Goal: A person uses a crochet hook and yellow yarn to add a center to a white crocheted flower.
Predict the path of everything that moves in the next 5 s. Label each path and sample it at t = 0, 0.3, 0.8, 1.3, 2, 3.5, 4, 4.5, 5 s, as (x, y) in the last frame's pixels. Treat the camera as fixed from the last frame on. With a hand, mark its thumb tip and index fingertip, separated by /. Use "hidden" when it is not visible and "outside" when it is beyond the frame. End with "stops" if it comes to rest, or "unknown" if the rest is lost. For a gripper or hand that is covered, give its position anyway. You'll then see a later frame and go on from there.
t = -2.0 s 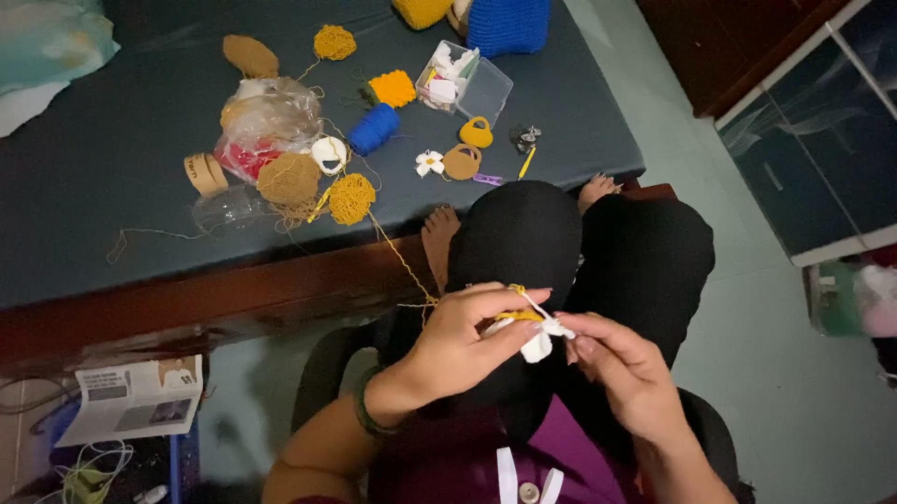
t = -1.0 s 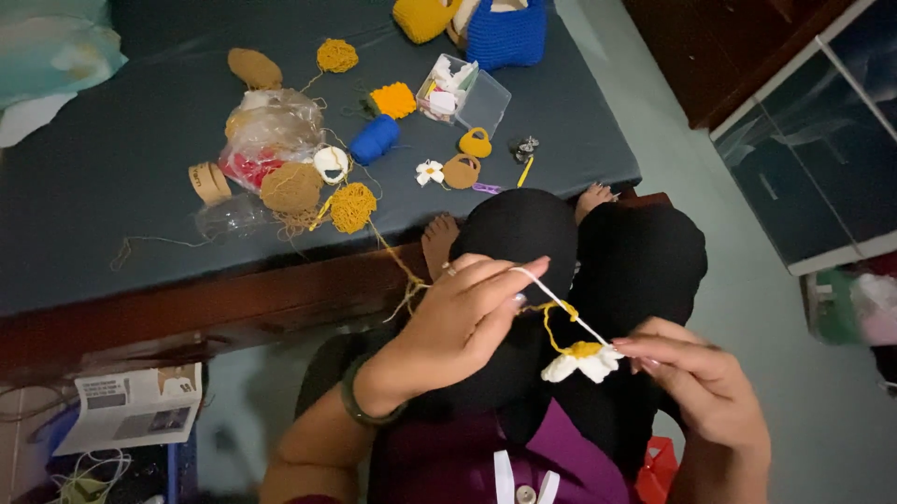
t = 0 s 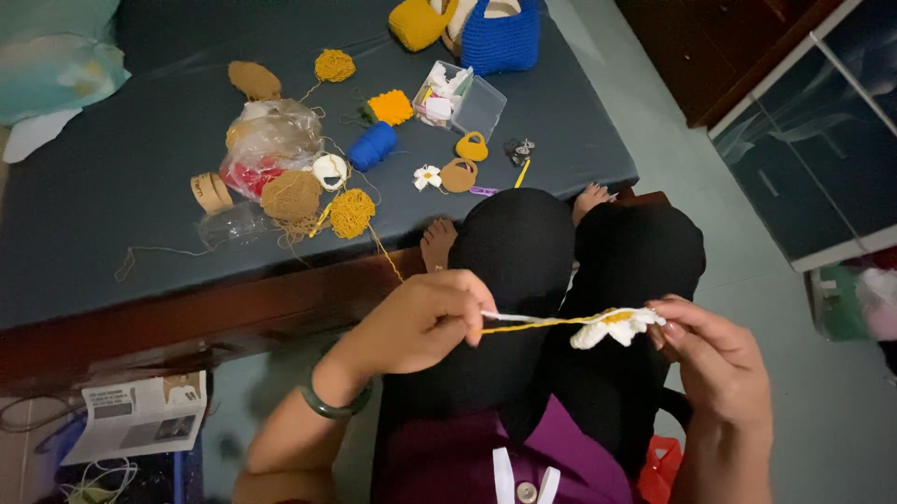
white crocheted flower with yellow center: (614, 326) (664, 303) (760, 306) (855, 310) (656, 300) (548, 334) (544, 337) (546, 341) (530, 329)
yellow-handled crochet hook: (659, 321) (709, 298) hidden hidden (708, 297) (579, 328) (570, 328) (573, 331) (561, 335)
yellow yarn strand: (526, 326) (525, 298) (588, 279) (592, 211) (502, 215) stops
white yarn strand: (516, 318) (505, 302) (543, 274) (598, 288) (601, 339) (530, 274) (529, 283) (526, 288) (527, 293)
left hand: (457, 319)/(468, 342) (409, 309)/(391, 326) (344, 285)/(368, 273) (380, 194)/(396, 165) (576, 363)/(569, 355) (543, 318)/(537, 231) (540, 317)/(539, 241) (540, 328)/(537, 247) (539, 331)/(543, 255)
right hand: (669, 333)/(653, 310) (717, 317)/(711, 287) unknown

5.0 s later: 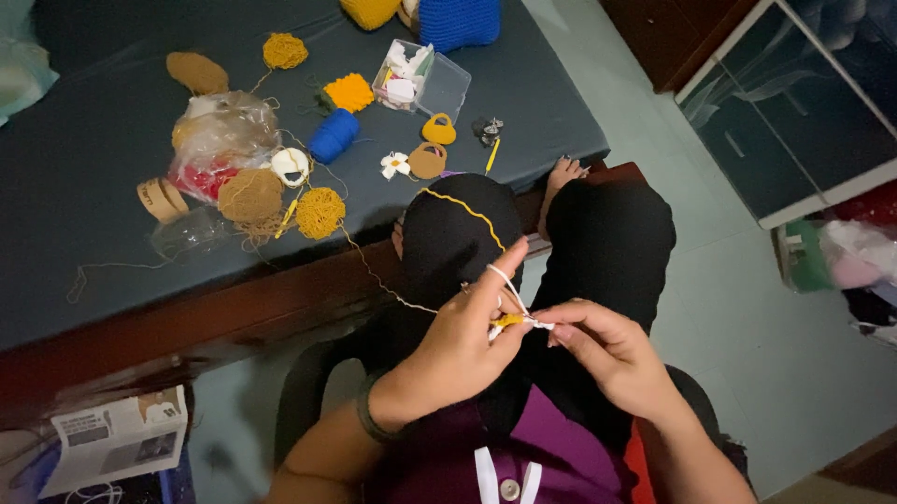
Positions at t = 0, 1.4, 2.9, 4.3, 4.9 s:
white crocheted flower with yellow center: (516, 323) (513, 325) (499, 338) (508, 329) (497, 337)
white yarn strand: (510, 287) (503, 294) (492, 291) (511, 298) (497, 292)
left hand: (526, 325)/(523, 246) (520, 326)/(509, 256) (506, 339)/(505, 256) (519, 329)/(537, 279) (511, 331)/(519, 271)
right hand: (560, 332)/(534, 320) (539, 324)/(533, 319) (561, 350)/(559, 327) (540, 332)/(534, 317) (551, 341)/(570, 309)

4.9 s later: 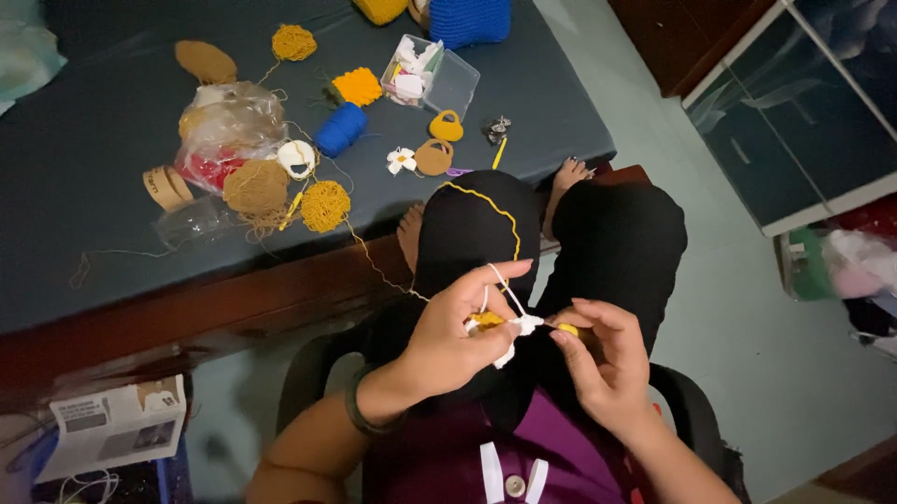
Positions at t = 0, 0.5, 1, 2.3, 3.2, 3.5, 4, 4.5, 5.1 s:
white crocheted flower with yellow center: (505, 333) (499, 335) (519, 341) (509, 338) (510, 350) (519, 343) (509, 347) (505, 350) (508, 355)
yellow-handled crochet hook: (563, 329) (555, 338) (549, 331) (568, 335) (545, 330) (550, 324) (564, 327) (558, 334) (545, 329)
white yarn strand: (506, 288) (505, 290) (515, 291) (511, 293) (523, 299) (522, 296) (515, 296) stops
left hand: (519, 327)/(529, 268) (513, 330)/(529, 276) (526, 328)/(538, 273) (517, 327)/(523, 310) (519, 322)/(542, 295) (522, 320)/(526, 326) (511, 325)/(516, 334) (507, 332)/(510, 339) (525, 334)/(539, 309)
right hand: (559, 338)/(578, 307) (565, 344)/(563, 314) (561, 344)/(536, 314) (565, 343)/(578, 312) (554, 337)/(532, 322) (554, 330)/(557, 307) (563, 338)/(577, 308) (571, 344)/(574, 313) (565, 346)/(539, 314)

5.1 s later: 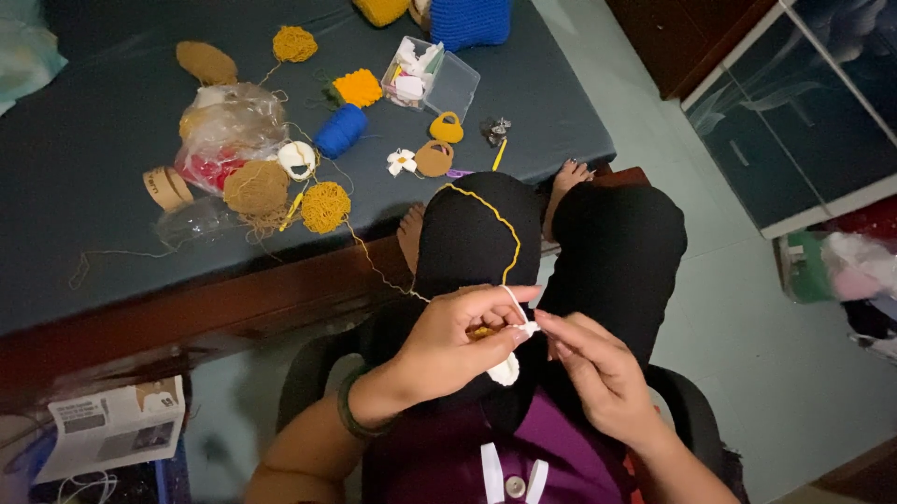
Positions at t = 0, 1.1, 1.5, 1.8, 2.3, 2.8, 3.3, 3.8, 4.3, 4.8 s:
yellow-handled crochet hook: (544, 330) (554, 327) (563, 331) (569, 335) (555, 343) (545, 331) (561, 327) (567, 338) (548, 334) (551, 330)
left hand: (524, 335)/(538, 310) (523, 327)/(525, 333) (524, 330)/(516, 341) (519, 336)/(509, 346) (522, 335)/(521, 341) (526, 326)/(552, 295) (522, 323)/(523, 330) (517, 333)/(511, 345) (524, 338)/(547, 301) (522, 331)/(531, 339)
right hand: (564, 347)/(538, 315) (555, 337)/(561, 318) (562, 342)/(576, 323) (567, 347)/(584, 322) (568, 350)/(554, 323) (557, 343)/(536, 323) (561, 337)/(575, 306) (565, 347)/(576, 314) (561, 347)/(542, 323) (567, 345)/(547, 321)

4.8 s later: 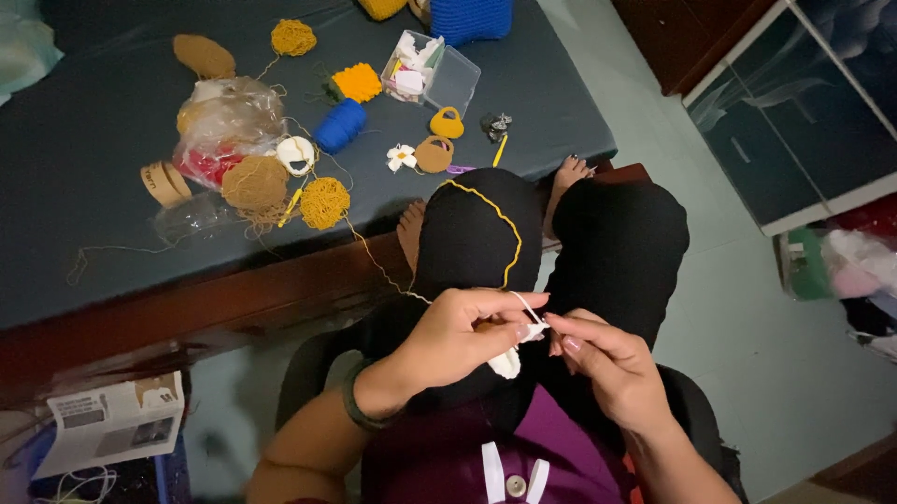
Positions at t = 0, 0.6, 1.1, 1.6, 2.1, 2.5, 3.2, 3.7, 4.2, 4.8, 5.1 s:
white crocheted flower with yellow center: (509, 353) (506, 351) (521, 324) (519, 330) (523, 322) (511, 334) (507, 336) (509, 330) (511, 339) stops
yellow-handled crochet hook: (551, 328) (544, 332) (542, 324) (542, 325) (544, 321) (544, 316) (574, 331) (548, 327) (542, 319) (546, 318) (541, 313)
left hand: (522, 329)/(531, 336) (524, 328)/(533, 337) (524, 325)/(542, 301) (523, 328)/(540, 311) (525, 324)/(541, 305) (519, 319)/(522, 327) stops
right hand: (567, 343)/(547, 319) (582, 348)/(549, 330) (582, 344)/(547, 321) (574, 344)/(546, 321) (560, 339)/(541, 317) (567, 337)/(544, 315) (581, 341)/(547, 315) (556, 345)/(540, 316) (561, 343)/(544, 317) (552, 333)/(543, 316) (564, 335)/(545, 309)

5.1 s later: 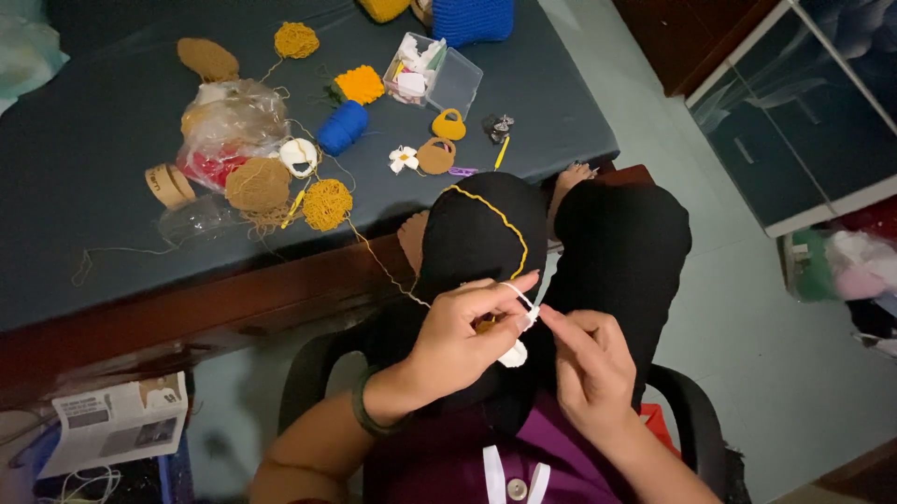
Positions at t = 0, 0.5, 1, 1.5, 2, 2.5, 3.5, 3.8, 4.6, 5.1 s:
white crocheted flower with yellow center: (513, 343) (509, 347) (513, 351) (514, 348) (520, 345) (539, 322) (513, 344) (512, 347) (511, 353) (516, 347)
yellow-handled crochet hook: (544, 315) (544, 327) (553, 330) (585, 337) (552, 330) (552, 326) (542, 331) (544, 330) (548, 336) (582, 338)
white yarn strand: (521, 295) (520, 299) (529, 308) (526, 309) (525, 311) (524, 315) (522, 308) stops
left hand: (517, 321)/(526, 327) (507, 329)/(533, 318) (522, 330)/(543, 314) (522, 331)/(544, 314) (528, 331)/(547, 316) (530, 324)/(548, 298) (513, 330)/(526, 335) (515, 331)/(538, 316) (521, 334)/(538, 326) (525, 328)/(538, 328)
right hand: (567, 338)/(547, 311) (562, 349)/(537, 323) (567, 344)/(549, 327) (598, 341)/(552, 331) (581, 340)/(555, 325) (560, 339)/(548, 325) (566, 347)/(539, 325) (567, 349)/(541, 328) (583, 349)/(551, 334) (586, 344)/(552, 328)

